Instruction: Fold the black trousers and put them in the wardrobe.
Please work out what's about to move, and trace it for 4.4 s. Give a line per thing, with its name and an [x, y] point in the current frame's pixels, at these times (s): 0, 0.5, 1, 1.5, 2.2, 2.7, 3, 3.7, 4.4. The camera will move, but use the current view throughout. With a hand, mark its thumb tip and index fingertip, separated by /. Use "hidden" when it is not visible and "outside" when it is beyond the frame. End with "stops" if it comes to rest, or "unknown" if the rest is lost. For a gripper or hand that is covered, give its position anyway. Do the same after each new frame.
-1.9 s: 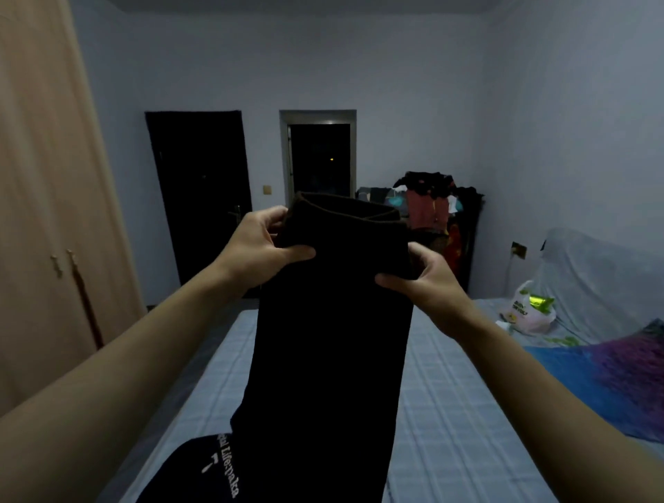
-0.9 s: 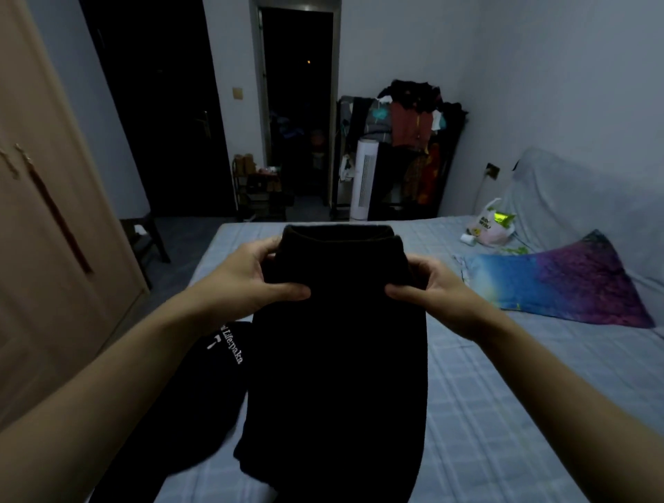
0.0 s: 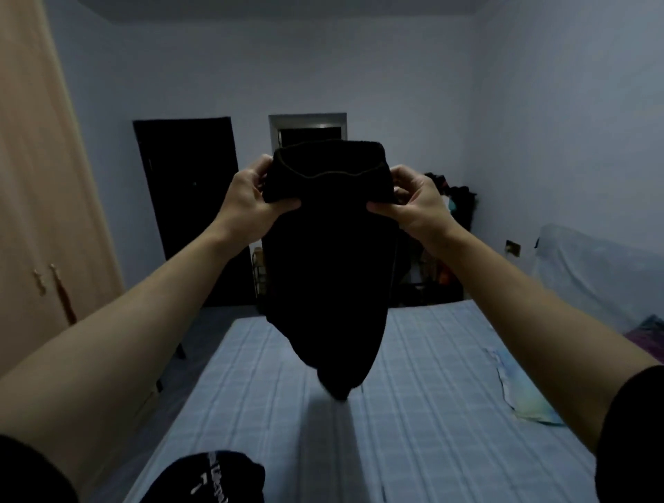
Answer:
black trousers: [330, 264] outside outside outside outside [347, 492] outside outside outside
left hand: [299, 205]/[291, 174] outside outside outside outside/[311, 484] [322, 448]/[320, 432] [317, 451]/[312, 445] [336, 499]/[327, 474] outside
right hand: [368, 209]/[374, 189] outside outside outside outside/[377, 498] [362, 442]/[365, 437] [368, 448]/[374, 437] outside/[356, 477] outside

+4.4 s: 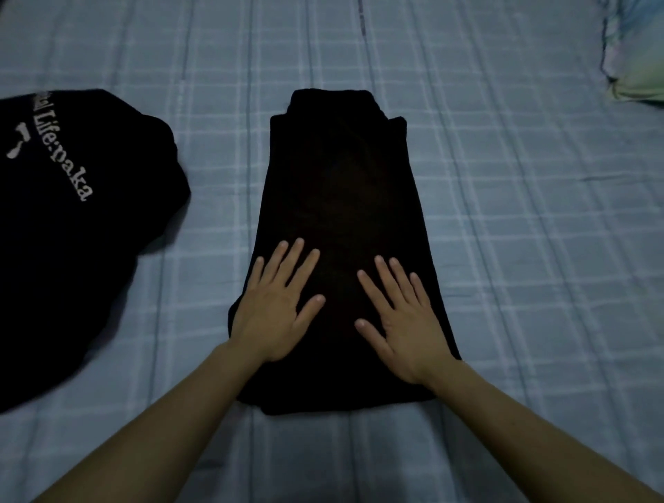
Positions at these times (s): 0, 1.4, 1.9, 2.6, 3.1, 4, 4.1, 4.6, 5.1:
black trousers: [338, 259] [354, 172] [340, 162] [340, 162] [342, 160] [350, 116] [354, 94] hidden hidden
left hand: [321, 295]/[314, 252] [282, 156]/[281, 101] [326, 123]/[315, 111] [328, 130]/[318, 103] [301, 227]/[312, 169] [328, 160]/[314, 112] [328, 144]/[309, 85] unknown
right hand: [359, 318]/[364, 272] [434, 167]/[436, 124] [354, 116]/[362, 90] [360, 237]/[354, 152] [363, 224]/[355, 143] [381, 184]/[377, 97] [389, 170]/[385, 63] unknown

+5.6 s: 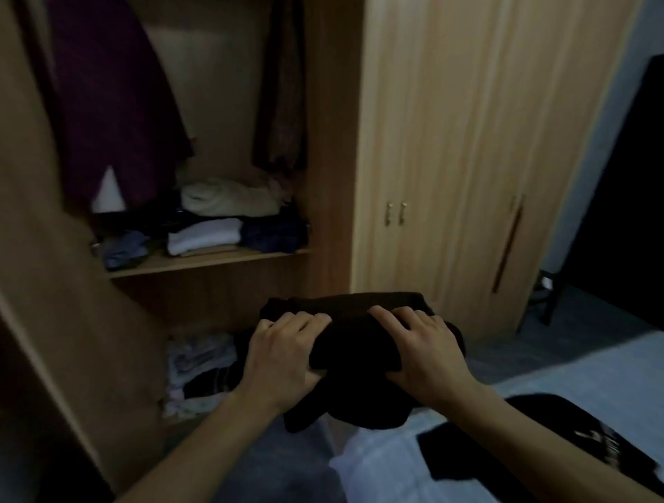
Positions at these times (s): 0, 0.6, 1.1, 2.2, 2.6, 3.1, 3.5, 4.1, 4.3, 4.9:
black trousers: [355, 356] [228, 354] [225, 338] [219, 356] [216, 345] [220, 373] stops
left hand: [326, 367]/[328, 325] [204, 358]/[204, 338] [208, 337]/[205, 326] [209, 360]/[208, 349] [209, 349]/[206, 339] [216, 402]/[215, 385] [218, 377]/[213, 366] [216, 370]/[213, 364] [215, 361]/[210, 357] [197, 305]/[196, 309]
right hand: [378, 380]/[375, 310] [249, 374]/[241, 323] [245, 349]/[234, 315] [230, 362]/[224, 340] [226, 350]/[220, 330] [224, 396]/[226, 375] [220, 375]/[222, 364] [219, 373]/[221, 362] [215, 362]/[217, 355] [202, 308]/[208, 302]

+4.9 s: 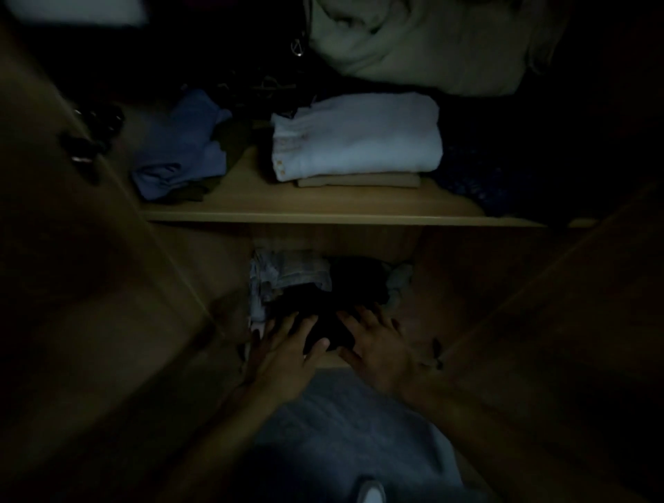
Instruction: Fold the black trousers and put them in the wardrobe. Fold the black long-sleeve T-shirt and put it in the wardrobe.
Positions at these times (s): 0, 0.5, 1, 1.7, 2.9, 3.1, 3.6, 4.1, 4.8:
left hand: [327, 338]/[314, 312] outside/[361, 401] unknown
right hand: [339, 345]/[339, 307] [435, 496]/[425, 398] outside unknown

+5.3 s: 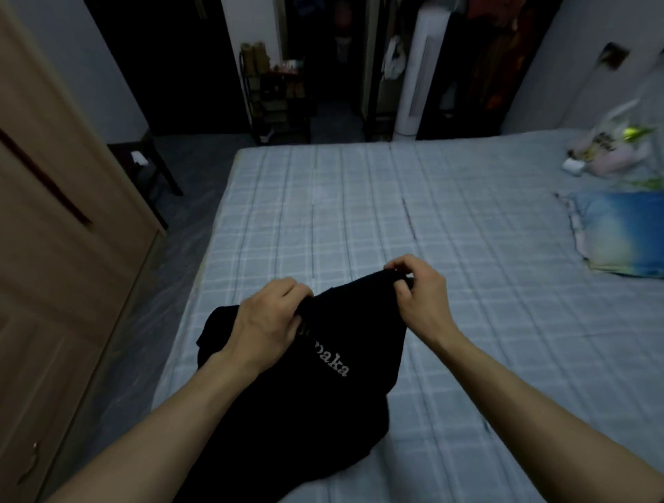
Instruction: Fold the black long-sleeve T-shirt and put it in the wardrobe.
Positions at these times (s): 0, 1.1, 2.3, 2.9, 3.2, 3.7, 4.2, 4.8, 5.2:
black long-sleeve T-shirt with white lettering: [306, 389] outside outside outside outside outside outside outside outside
left hand: [294, 316]/[306, 302] outside outside/[398, 486] outside/[342, 502] outside/[322, 500] outside outside outside outside
right hand: [399, 284]/[385, 272] outside outside [481, 493]/[490, 495] [525, 491]/[549, 500] outside outside outside outside

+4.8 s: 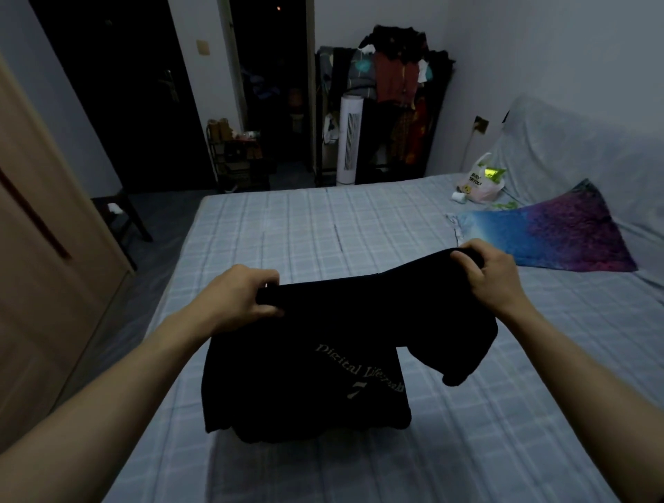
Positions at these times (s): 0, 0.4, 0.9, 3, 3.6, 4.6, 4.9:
black long-sleeve T-shirt with white lettering: [332, 353] [323, 350] [331, 355] [247, 382] [249, 363] [268, 305] [279, 310]
left hand: [281, 312]/[267, 298] [259, 339]/[254, 337] [326, 291]/[310, 301] [198, 300]/[190, 285] [181, 290]/[171, 280] [185, 266]/[174, 220] [189, 235]/[186, 225]
right hand: [454, 253]/[457, 259] [403, 221]/[403, 220] [369, 207]/[370, 206] [260, 377]/[266, 386] [292, 335]/[293, 327] [339, 227]/[328, 186] [357, 222]/[354, 211]

